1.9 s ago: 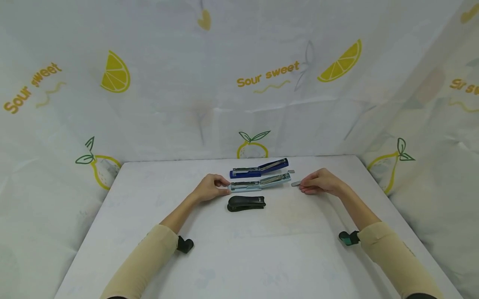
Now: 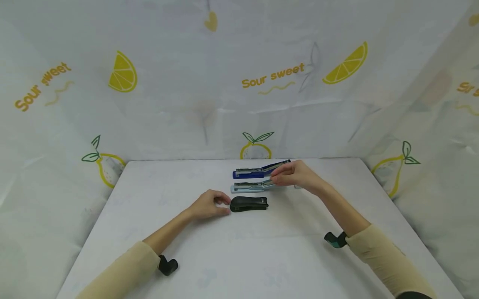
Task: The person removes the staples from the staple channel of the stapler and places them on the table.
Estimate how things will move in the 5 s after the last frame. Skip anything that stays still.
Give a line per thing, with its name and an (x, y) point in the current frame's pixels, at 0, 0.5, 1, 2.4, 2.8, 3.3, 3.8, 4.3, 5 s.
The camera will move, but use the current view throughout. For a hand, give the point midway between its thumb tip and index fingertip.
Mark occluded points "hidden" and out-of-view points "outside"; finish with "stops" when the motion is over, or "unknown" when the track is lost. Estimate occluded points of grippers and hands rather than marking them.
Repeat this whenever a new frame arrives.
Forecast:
black stapler: (249, 203) (249, 205) (245, 204) (243, 204) (243, 205) (248, 203) (252, 203) (257, 203) (265, 202)
right hand: (279, 180) (250, 194) (239, 203) (239, 203) (240, 203) (243, 197) (254, 191) (278, 187) (303, 194)

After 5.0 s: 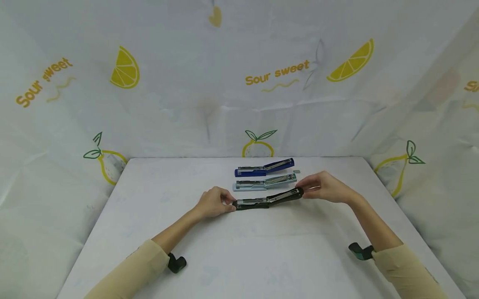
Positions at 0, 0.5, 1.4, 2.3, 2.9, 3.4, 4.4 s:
right hand: (306, 193) (294, 185) (262, 195) (253, 206) stops

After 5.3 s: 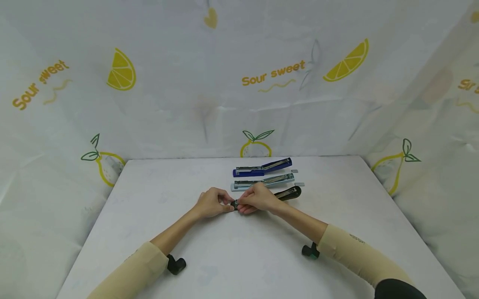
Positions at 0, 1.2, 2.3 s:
silver staple strip: (238, 202) (272, 180) (304, 196)
right hand: (244, 204) (284, 176) (310, 193)

